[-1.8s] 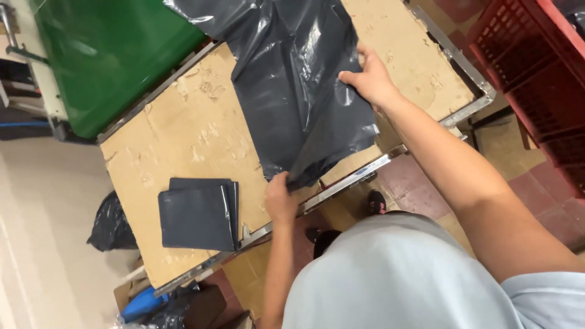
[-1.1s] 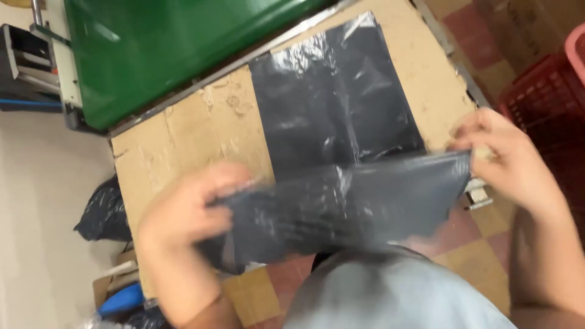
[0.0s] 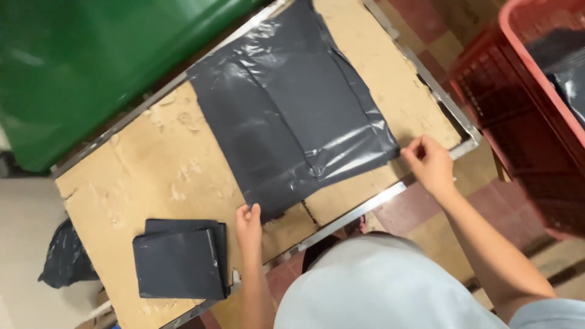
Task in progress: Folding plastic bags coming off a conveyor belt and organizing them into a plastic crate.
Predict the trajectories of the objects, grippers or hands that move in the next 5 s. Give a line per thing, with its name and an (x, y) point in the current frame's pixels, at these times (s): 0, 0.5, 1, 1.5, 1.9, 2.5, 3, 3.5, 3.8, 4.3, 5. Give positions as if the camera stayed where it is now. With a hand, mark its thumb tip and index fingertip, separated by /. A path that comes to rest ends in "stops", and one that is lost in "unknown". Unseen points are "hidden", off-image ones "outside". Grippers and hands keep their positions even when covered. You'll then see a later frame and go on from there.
black plastic bag: (291, 114) (296, 123) (302, 117) (297, 113) (301, 117) (304, 155) (321, 157) (317, 158) (323, 169) (338, 158) (325, 180)
left hand: (255, 206)/(249, 206) (257, 212)/(250, 211) (293, 200)/(277, 187) (353, 178)/(343, 154) (348, 167)/(341, 138) (222, 139)/(256, 128) (254, 148)/(240, 143) (304, 211)/(280, 183) (318, 236)/(313, 235) (290, 169)/(283, 182) (270, 216)/(257, 217)
right hand: (401, 153)/(407, 149) (391, 168)/(396, 163) (357, 191)/(357, 178) (324, 155)/(315, 129) (310, 52)/(311, 11) (351, 136)/(355, 133) (351, 145)/(360, 138) (349, 129)/(353, 98) (329, 235)/(313, 210) (370, 177)/(368, 179) (352, 163)/(351, 146)

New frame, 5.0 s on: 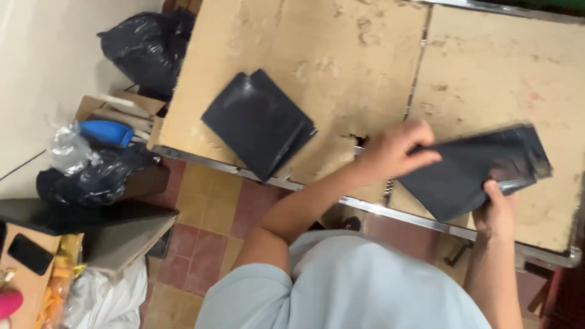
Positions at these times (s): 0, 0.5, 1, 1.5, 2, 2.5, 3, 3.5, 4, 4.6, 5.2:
black plastic bag: (475, 171) (404, 178) (254, 98) (233, 111) (268, 112) (356, 169) outside outside outside outside hidden
folded black plastic bag: (259, 123) (265, 123) (237, 149) hidden hidden hidden hidden hidden hidden hidden hidden
left hand: (432, 153)/(417, 144) (224, 97)/(223, 94) (223, 94)/(231, 85) (224, 99)/(213, 83) (259, 93)/(244, 74) (346, 140)/(352, 125) (584, 261)/outside outside outside (536, 286)/(545, 264) (318, 197)/(318, 187)
right hand: (486, 181)/(496, 169) (444, 181)/(456, 172) (303, 119)/(322, 109) (267, 137)/(280, 116) (240, 173)/(244, 140) (367, 169)/(373, 152) outside outside outside outside (379, 146)/(413, 128)

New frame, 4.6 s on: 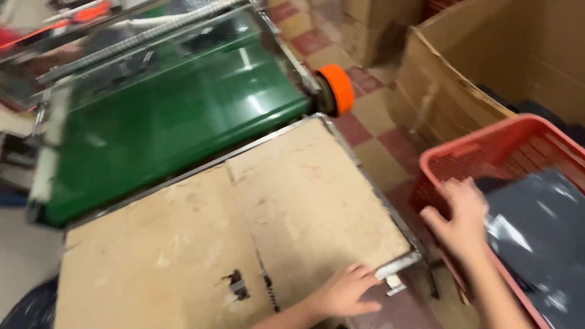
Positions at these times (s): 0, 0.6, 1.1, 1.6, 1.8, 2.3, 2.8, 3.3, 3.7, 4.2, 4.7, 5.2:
black plastic bag: (123, 73) (123, 73) (123, 73) (123, 73) (123, 73) (123, 73) (131, 165) (149, 296) (174, 283) (165, 293) (156, 303) (153, 314)
black plastic bag: (212, 37) (212, 37) (212, 37) (212, 37) (212, 37) (212, 37) (245, 124) (236, 287) stops
left hand: (381, 310)/(381, 284) outside (156, 322)/(159, 317) (153, 224)/(156, 225) (141, 214)/(149, 217) (117, 199)/(134, 200) (107, 234)/(115, 235) outside (128, 320)/(122, 306) outside outside outside
right hand: (426, 210)/(439, 189) (243, 277)/(258, 245) (238, 261)/(255, 243) (249, 181)/(251, 181) (251, 167)/(251, 169) (252, 140)/(252, 146) (261, 178)/(263, 174) (194, 328)/(204, 314) outside/(207, 309) outside/(188, 307) outside outside

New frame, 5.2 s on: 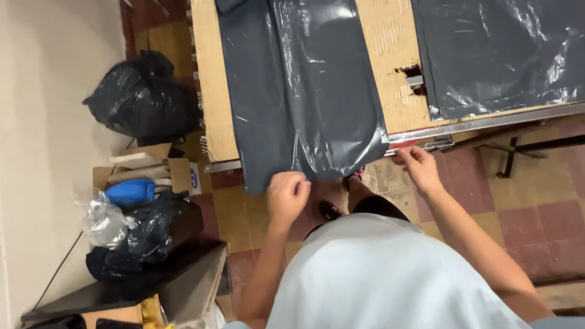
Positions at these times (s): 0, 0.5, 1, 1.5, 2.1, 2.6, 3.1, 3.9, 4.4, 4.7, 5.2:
black plastic bag: (306, 91) (300, 109) (296, 64) (292, 26) (293, 18) (294, 62) (291, 68) (312, 88) (299, 83) stops
black plastic bag: (503, 55) (503, 55) (503, 55) (503, 55) (503, 55) (503, 55) (503, 55) (503, 55) (521, 6) outside outside
left hand: (305, 181)/(302, 181) (254, 186)/(248, 182) (184, 103)/(190, 89) (237, 65)/(225, 63) (245, 11)/(271, 20) (225, 43)/(213, 49) (279, 91)/(262, 60) (261, 75)/(261, 79) (366, 82)/(370, 52) (452, 110)/(467, 70) (463, 83)/(462, 52)
right hand: (401, 151)/(394, 149) (387, 169)/(393, 166) (492, 8)/(454, 25) outside outside (348, 83)/(345, 66) (319, 55)/(330, 20) (340, 105)/(337, 107) (556, 57)/(580, 50) (574, 47)/outside outside

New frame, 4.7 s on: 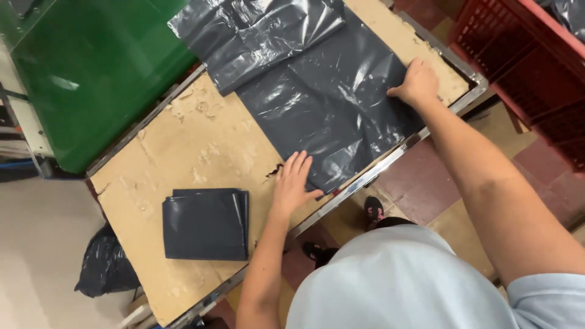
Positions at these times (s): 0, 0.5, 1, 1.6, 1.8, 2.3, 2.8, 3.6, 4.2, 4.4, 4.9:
black plastic bag: (315, 87) (284, 72) (352, 158) (307, 113) (308, 111) (308, 119) (327, 131) (329, 133) (337, 125) (355, 121) (362, 116)
left hand: (321, 192)/(311, 158) (314, 170)/(300, 147) (295, 264)/(304, 257) (200, 115)/(218, 115) (240, 127)/(235, 132) (312, 76)/(299, 70) (220, 119)/(258, 110) (300, 125)/(273, 106) (333, 175)/(325, 176) (296, 104)/(312, 125) (306, 100)/(293, 106)
right hand: (386, 90)/(412, 70) (363, 40)/(366, 36) (523, 146)/(498, 137) (333, 17)/(337, 14) (317, 28)/(321, 23) (301, 21)/outside (350, 71)/(350, 66) (295, 124)/(290, 90) (340, 182)/(325, 168) (370, 152)/(368, 158) (385, 116)/(381, 125)

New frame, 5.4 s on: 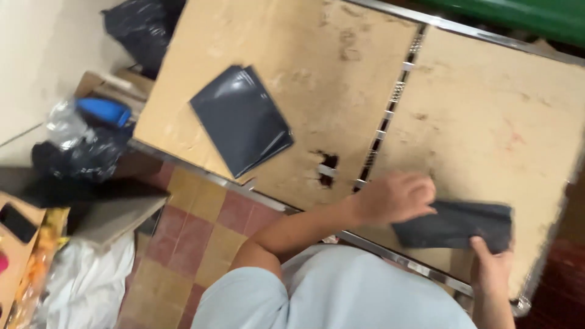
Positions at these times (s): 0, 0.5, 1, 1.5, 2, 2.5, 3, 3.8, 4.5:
black plastic bag: (454, 226) (245, 112) (242, 112) (249, 125) (459, 239) outside outside outside hidden
left hand: (435, 209)/(423, 197) (211, 78)/(199, 73) (232, 88)/(222, 79) (253, 99)/(252, 81) (437, 206)/(457, 140) outside outside outside (290, 219)/(291, 218)
right hand: (471, 233)/(499, 222) (277, 141)/(287, 132) (216, 166)/(208, 143) (250, 130)/(283, 93) (501, 281)/(497, 283) outside outside outside (362, 193)/(377, 179)

